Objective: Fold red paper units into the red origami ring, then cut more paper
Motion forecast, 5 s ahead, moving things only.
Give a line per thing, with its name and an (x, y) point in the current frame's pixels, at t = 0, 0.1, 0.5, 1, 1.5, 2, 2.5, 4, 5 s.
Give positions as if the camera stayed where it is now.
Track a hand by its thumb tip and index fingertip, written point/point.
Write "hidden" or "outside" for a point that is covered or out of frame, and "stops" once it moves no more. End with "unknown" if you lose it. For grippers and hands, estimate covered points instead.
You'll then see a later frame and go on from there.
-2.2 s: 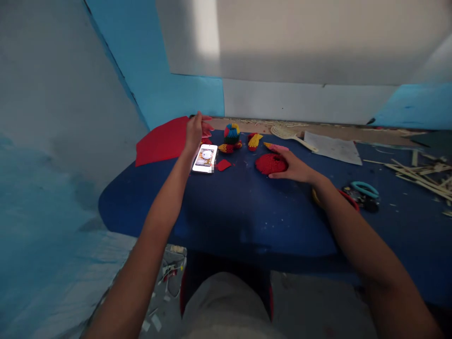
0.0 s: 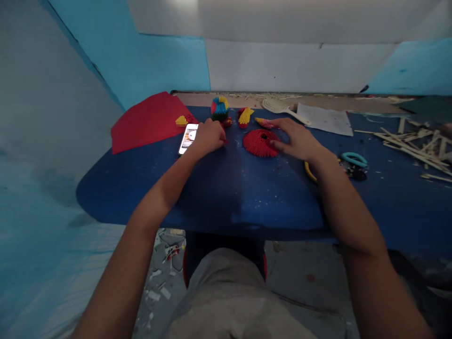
small red paper unit: hidden (229, 150) (247, 141) (246, 145) (253, 138) (254, 138) (255, 138) (253, 138) (259, 119)
left hand: (227, 141)/(224, 142) (232, 147)/(225, 147) (247, 147)/(244, 147) (246, 154)/(245, 142) (252, 141)/(250, 143) (252, 143)/(250, 145) (257, 143)/(251, 152) (252, 137)/(254, 139) (193, 134)/(194, 136)
right hand: (270, 143)/(262, 123) (266, 145)/(258, 131) (248, 146)/(246, 147) (255, 148)/(251, 154) (255, 136)/(254, 135) (255, 132)/(256, 138) (255, 131)/(253, 137) (250, 140)/(256, 138) (260, 114)/(266, 121)

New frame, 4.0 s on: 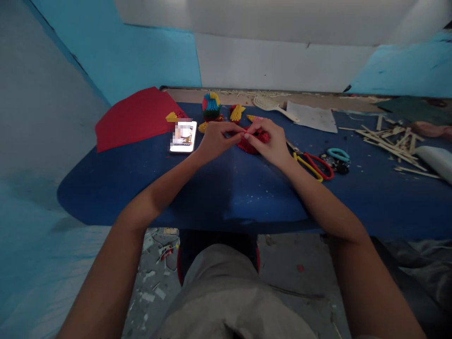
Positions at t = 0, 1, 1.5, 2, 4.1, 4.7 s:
small red paper unit: (244, 135) (250, 116) (245, 127) (246, 129) stops
smartphone: (183, 137) (183, 137) (183, 137) (182, 137) (190, 123) (190, 123)
left hand: (243, 133)/(245, 135) (184, 131)/(185, 133) (183, 134)/(185, 132) (173, 141)/(177, 143) (244, 126)/(238, 137) (247, 135)/(246, 139)
right hand: (241, 137)/(247, 135) (250, 111)/(256, 118) (246, 125)/(250, 130) (241, 129)/(245, 134) (242, 137)/(245, 139) (245, 132)/(248, 128)

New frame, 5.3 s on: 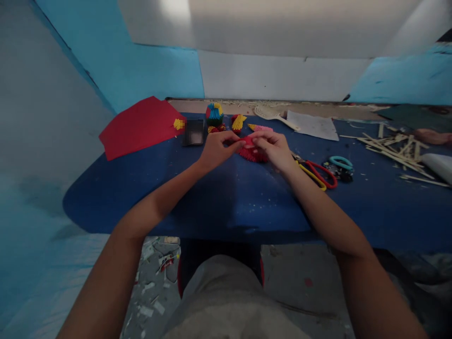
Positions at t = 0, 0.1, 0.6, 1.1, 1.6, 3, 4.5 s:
left hand: (246, 143)/(241, 148) (245, 144)/(242, 147) (238, 146)/(242, 152) (239, 141)/(242, 146) (240, 145)/(242, 150) (240, 148)/(239, 155) (242, 143)/(238, 149)
right hand: (249, 140)/(247, 139) (247, 144)/(247, 142) (248, 147)/(242, 147) (248, 148)/(237, 147) (244, 146)/(242, 138) (242, 145)/(243, 148) (245, 146)/(239, 151)

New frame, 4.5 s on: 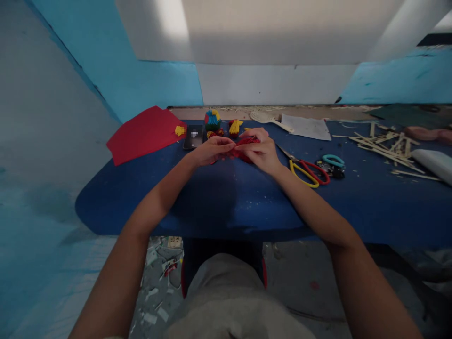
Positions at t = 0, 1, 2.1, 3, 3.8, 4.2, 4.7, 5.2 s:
left hand: (238, 145)/(234, 151) (233, 146)/(234, 150) (236, 146)/(236, 149) (235, 152)/(234, 154) (235, 149)/(237, 153) (230, 139)/(233, 143) (233, 142)/(236, 147) (238, 147)/(237, 153)
right hand: (241, 148)/(236, 152) (234, 151)/(241, 141) (240, 144)/(240, 146) (240, 153)/(237, 153) (237, 148)/(236, 148) (234, 152)/(229, 142) (239, 143)/(240, 138) (238, 143)/(240, 147)

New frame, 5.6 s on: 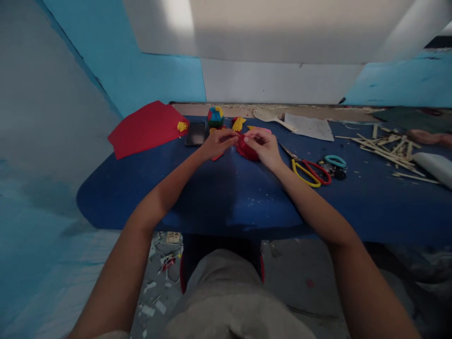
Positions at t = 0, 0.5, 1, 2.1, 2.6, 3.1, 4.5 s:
small red paper unit: (242, 137) (240, 144) (238, 144) (234, 137) (241, 140) (238, 143) (234, 150)
left hand: (240, 140)/(240, 143) (240, 149)/(240, 149) (239, 146)/(238, 148) (232, 135)/(233, 143) (239, 140)/(238, 144) (238, 144)/(239, 145) (228, 153)/(227, 152)
right hand: (243, 138)/(242, 138) (240, 145)/(239, 147) (238, 145)/(239, 147) (239, 146)/(231, 140) (240, 144)/(238, 139) (241, 143)/(239, 145) (236, 153)/(234, 150)

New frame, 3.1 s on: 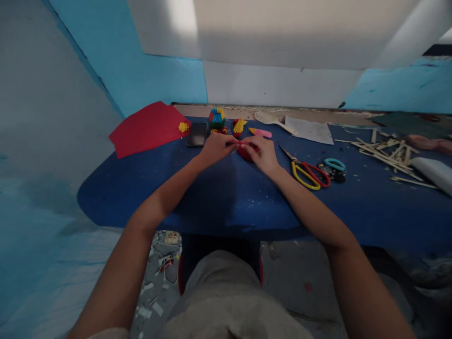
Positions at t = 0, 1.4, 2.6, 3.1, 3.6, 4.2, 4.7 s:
left hand: (239, 146)/(239, 146) (229, 154)/(228, 153) (237, 149)/(234, 151) (240, 144)/(239, 148) (237, 142)/(240, 145) (236, 146)/(239, 148) (238, 149)/(240, 149)
right hand: (242, 144)/(239, 146) (236, 154)/(235, 151) (239, 145)/(239, 147) (243, 141)/(244, 133) (241, 148)/(236, 148) (242, 146)/(240, 149) (241, 145)/(242, 151)

